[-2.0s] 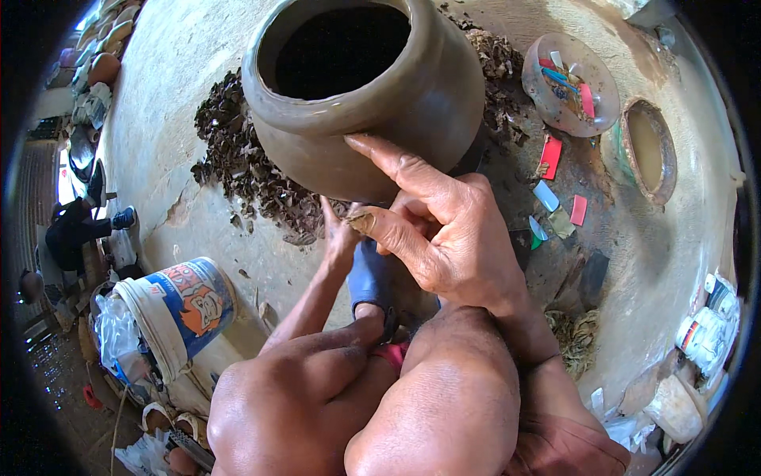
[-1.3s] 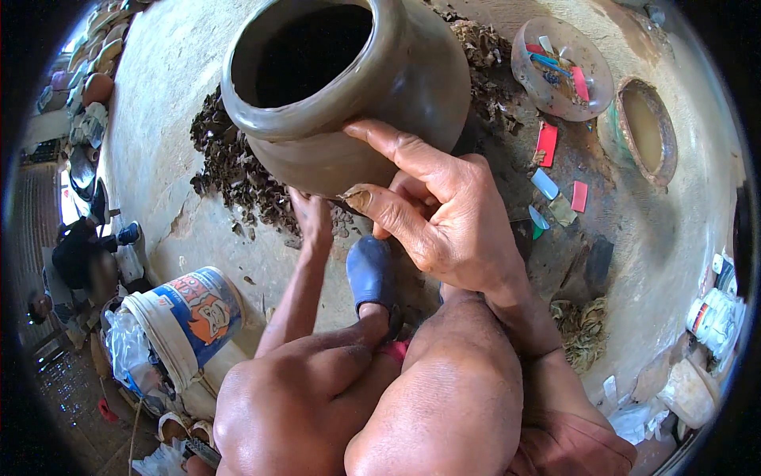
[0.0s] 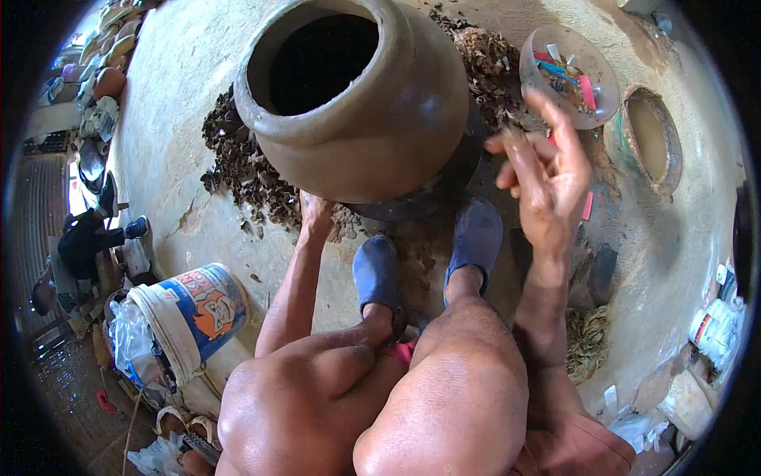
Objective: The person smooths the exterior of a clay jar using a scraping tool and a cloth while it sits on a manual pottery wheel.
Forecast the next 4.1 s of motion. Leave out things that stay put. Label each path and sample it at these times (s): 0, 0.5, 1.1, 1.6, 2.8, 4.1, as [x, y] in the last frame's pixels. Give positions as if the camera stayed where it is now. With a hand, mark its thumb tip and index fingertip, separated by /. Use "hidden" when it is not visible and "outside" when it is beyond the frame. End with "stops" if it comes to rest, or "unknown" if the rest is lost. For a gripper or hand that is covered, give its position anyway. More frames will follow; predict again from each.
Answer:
brown clay jar: [353, 95] [320, 89] [369, 82] [400, 76] [445, 97] [440, 132]
black pottery wheel: [426, 193] [414, 146] [411, 178] [428, 174] [393, 187] hidden
folded olive cloth: [570, 220] [570, 220] [570, 220] [592, 230] [230, 29] [217, 1]
left hand: [333, 174]/[331, 170] [322, 175]/[318, 162] [337, 166]/[310, 160] [349, 166]/[322, 161] [345, 116]/[324, 112] [384, 217]/[391, 218]
right hand: [511, 136]/[530, 98] [588, 281]/[591, 285] [565, 220]/[568, 209] [587, 223]/[587, 216] outside [456, 39]/[407, 3]

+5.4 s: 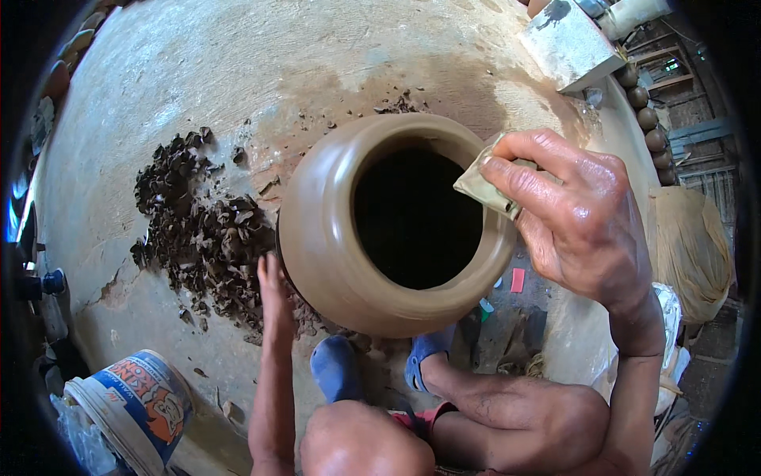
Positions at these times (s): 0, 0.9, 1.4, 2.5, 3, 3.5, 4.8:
brown clay jar: [396, 226] [390, 224] [405, 230] [401, 225] [400, 229] [388, 225] [379, 225]
folded olive cloth: [485, 182] [494, 198] [481, 167] [482, 196] [457, 165] [472, 195] [492, 210]
left hand: [287, 267]/[283, 263] [295, 285]/[311, 283] [265, 267]/[261, 263] [326, 307]/[341, 316] [296, 288]/[289, 281] [301, 293]/[309, 289] [311, 296]/[325, 298]
right hand: [528, 206]/[495, 170] [541, 223]/[508, 184] [532, 195]/[488, 154] [512, 220]/[490, 185] [501, 194]/[464, 154] [520, 223]/[493, 183] [538, 233]/[509, 194]

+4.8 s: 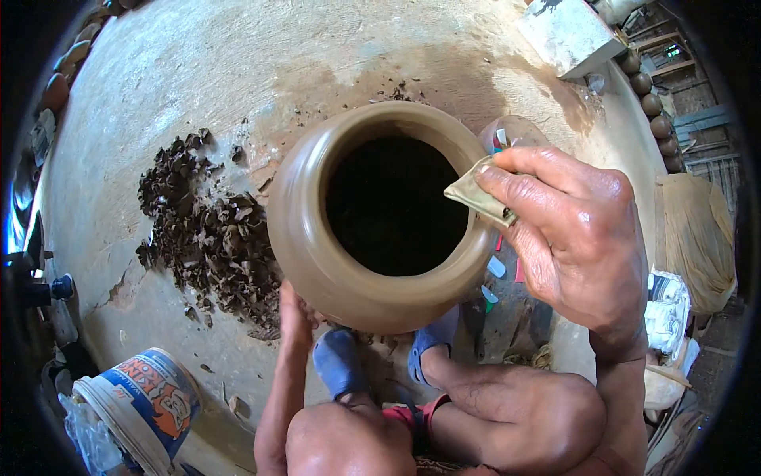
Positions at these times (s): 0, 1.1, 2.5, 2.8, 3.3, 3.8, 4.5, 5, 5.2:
brown clay jar: [383, 218] [356, 209] [326, 203] [338, 204] [338, 201] [384, 209] [378, 207] [398, 209] [376, 201]
black pottery wheel: hidden hidden hidden hidden hidden [297, 270] [302, 278] [309, 269] [317, 301]
folded olive cloth: [478, 193] [487, 181] [467, 261] [473, 269] [452, 330] [424, 143] [444, 159] [493, 207] [518, 151]
left hand: [316, 289]/[330, 291] [300, 282]/[311, 282] [326, 297]/[338, 300] [308, 276]/[325, 283] [285, 273]/[299, 271] [268, 262]/[278, 261] [341, 294]/[354, 299] [353, 304]/[364, 314] [303, 281]/[312, 283]
right hand: [528, 215]/[493, 175] [491, 193]/[491, 163] [470, 279]/[486, 240] [474, 282]/[485, 248] [469, 323]/[470, 286] [470, 162]/[436, 125] [487, 186]/[464, 142] [532, 221]/[509, 191] [510, 176]/[499, 150]

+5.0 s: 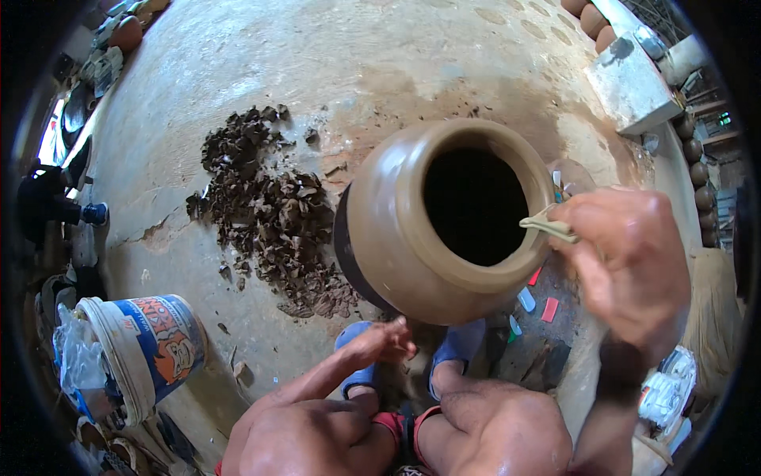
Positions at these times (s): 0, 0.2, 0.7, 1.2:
brown clay jar: [448, 221] [429, 210] [408, 209] [403, 194]
black pottery wheel: [351, 259] [351, 292] [364, 297] [377, 302]
folded olive cloth: [548, 225] [576, 181] [560, 216] [547, 239]
left hand: [385, 302]/[393, 315] [344, 269]/[349, 274] [339, 265]/[353, 266] [342, 266]/[351, 273]
right hand: [578, 243]/[564, 213] [566, 201]/[561, 176] [552, 223]/[555, 199] [542, 250]/[547, 223]

